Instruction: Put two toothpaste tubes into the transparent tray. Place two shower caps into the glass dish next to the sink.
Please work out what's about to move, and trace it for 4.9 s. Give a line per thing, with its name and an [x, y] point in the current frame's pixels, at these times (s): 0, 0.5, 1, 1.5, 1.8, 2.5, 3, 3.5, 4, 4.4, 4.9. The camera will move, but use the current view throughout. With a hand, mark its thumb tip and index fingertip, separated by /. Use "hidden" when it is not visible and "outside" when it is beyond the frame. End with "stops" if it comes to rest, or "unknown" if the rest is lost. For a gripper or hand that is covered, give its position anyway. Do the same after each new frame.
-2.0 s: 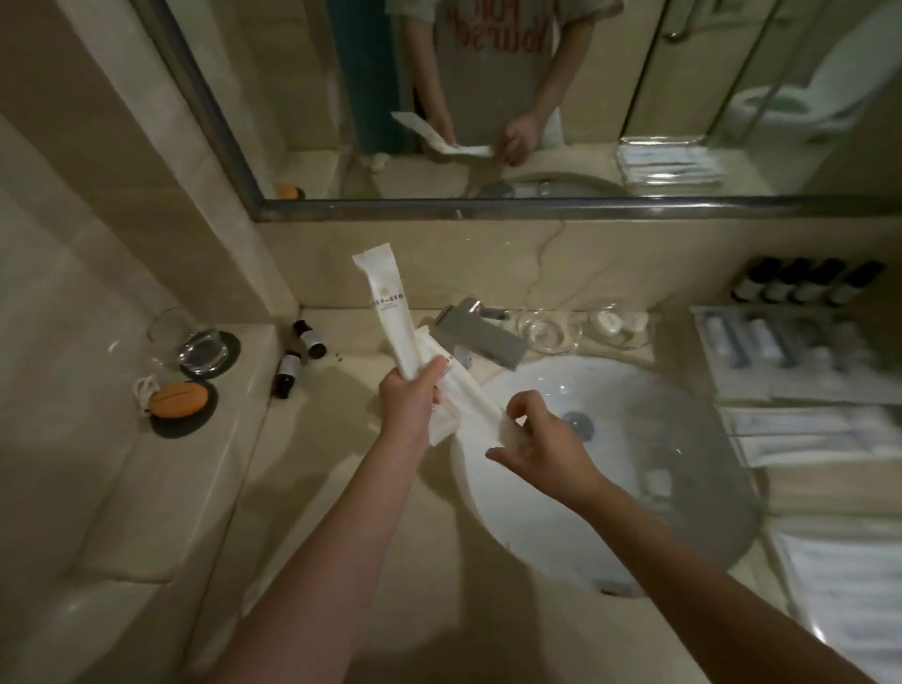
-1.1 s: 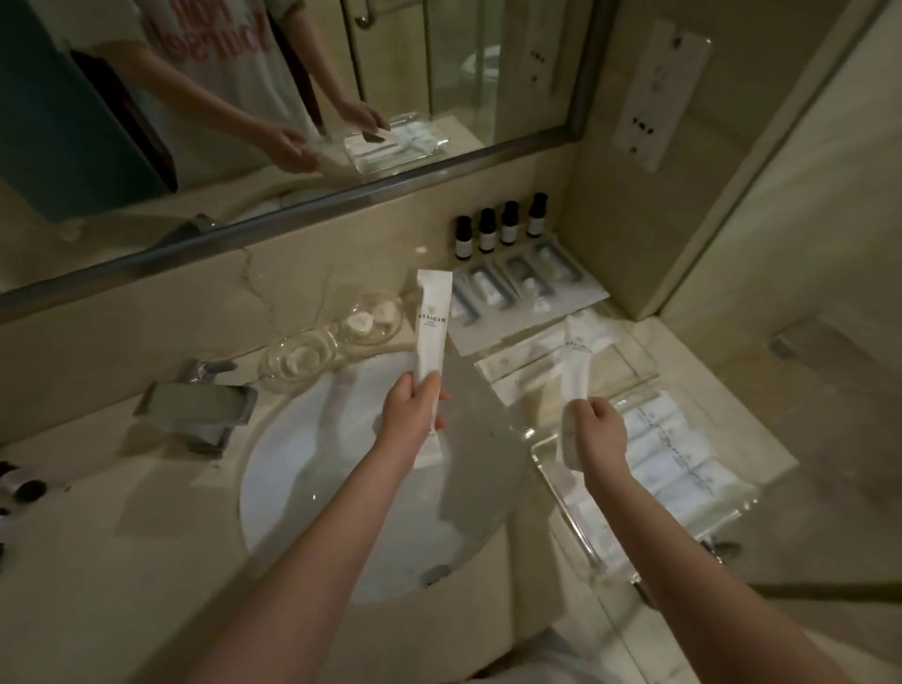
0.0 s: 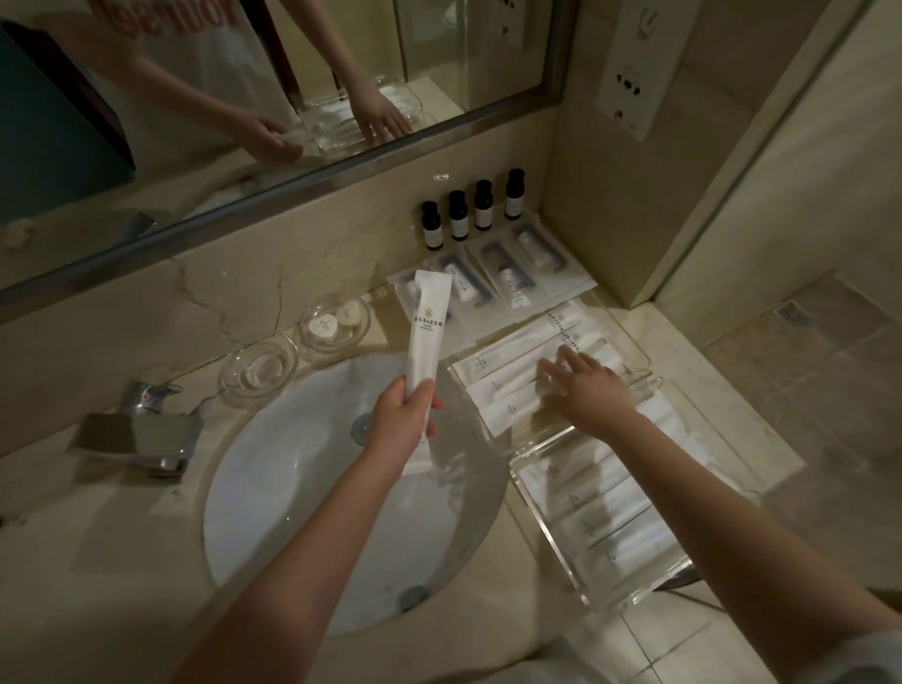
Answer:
white toothpaste packet: [423, 367] [436, 365] [532, 373] [564, 401] [554, 403] [542, 405] stops
left hand: [427, 383]/[436, 401] [438, 384]/[446, 395] [505, 407]/[501, 394] [522, 418]/[516, 405] [516, 420]/[510, 394] [519, 414]/[500, 372] [512, 407]/[490, 367] [487, 400]/[469, 359] [285, 503]/[261, 463] outside/[23, 682] outside
right hand: [543, 394]/[541, 358] [544, 385]/[548, 343] [583, 313]/[588, 316] [616, 373]/[631, 353] [581, 374]/[581, 334] [553, 367]/[554, 331] [539, 361]/[539, 321] [516, 367]/[519, 336] [345, 477]/[335, 438] [154, 627]/[128, 583] outside

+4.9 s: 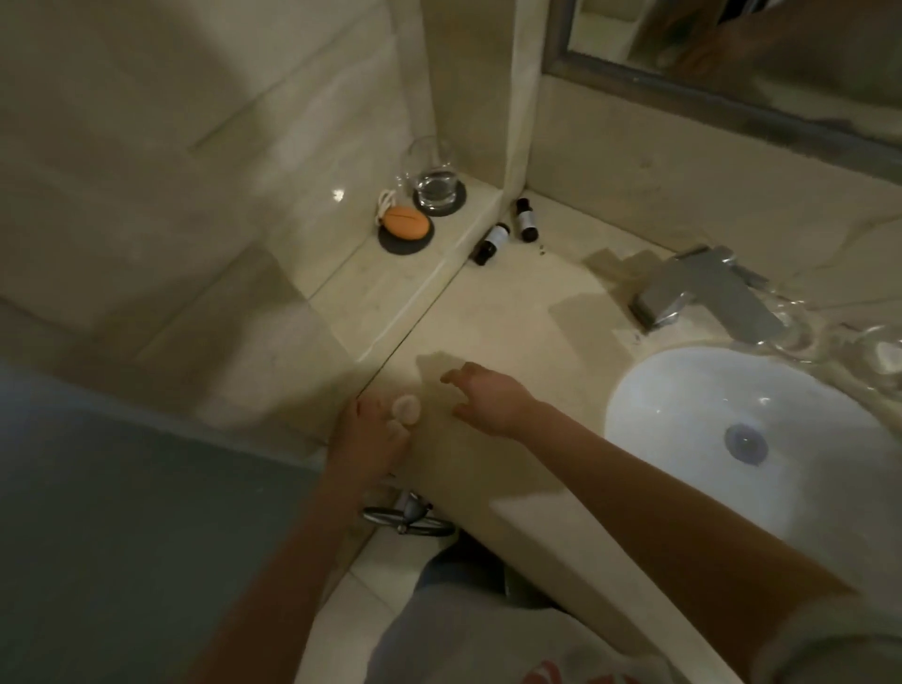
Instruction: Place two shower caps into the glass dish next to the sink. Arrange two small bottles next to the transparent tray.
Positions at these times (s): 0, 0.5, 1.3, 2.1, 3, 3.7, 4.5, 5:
small round white shower cap: [396, 437] [395, 435] [526, 399] [855, 315] [787, 321] stops
small round white shower cap: [406, 409] [406, 409] [606, 390] [851, 373] [824, 339] stops
left hand: [401, 427]/[379, 408] [409, 447]/[378, 436] [540, 412]/[520, 395] [872, 325]/[834, 303] [780, 332]/[786, 299] [789, 330]/[790, 305] [593, 265]/[579, 252] [507, 265]/[497, 228]
right hand: [452, 405]/[443, 371] [411, 408]/[401, 391] [592, 388]/[601, 386] [857, 366]/[866, 368] [835, 335]/[851, 319] [810, 343]/[830, 316] [716, 287]/[720, 259] [554, 242]/[563, 223]

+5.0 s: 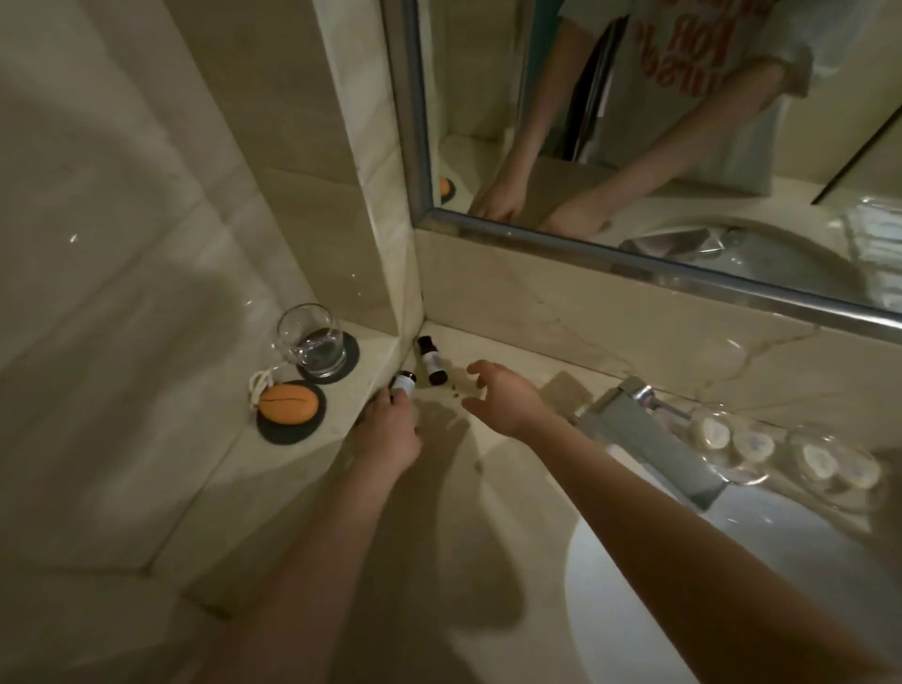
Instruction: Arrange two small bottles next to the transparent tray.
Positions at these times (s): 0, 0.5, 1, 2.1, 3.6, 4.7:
small dark bottle with white label: [402, 385] [416, 390] [436, 397] outside outside outside
small dark bottle with white label: [431, 360] [427, 355] [477, 365] outside outside outside
left hand: [418, 425]/[399, 381] [408, 399]/[401, 388] [437, 405]/[426, 392] outside outside outside
right hand: [463, 398]/[469, 368] [427, 360]/[437, 361] [473, 381]/[479, 366] outside outside outside

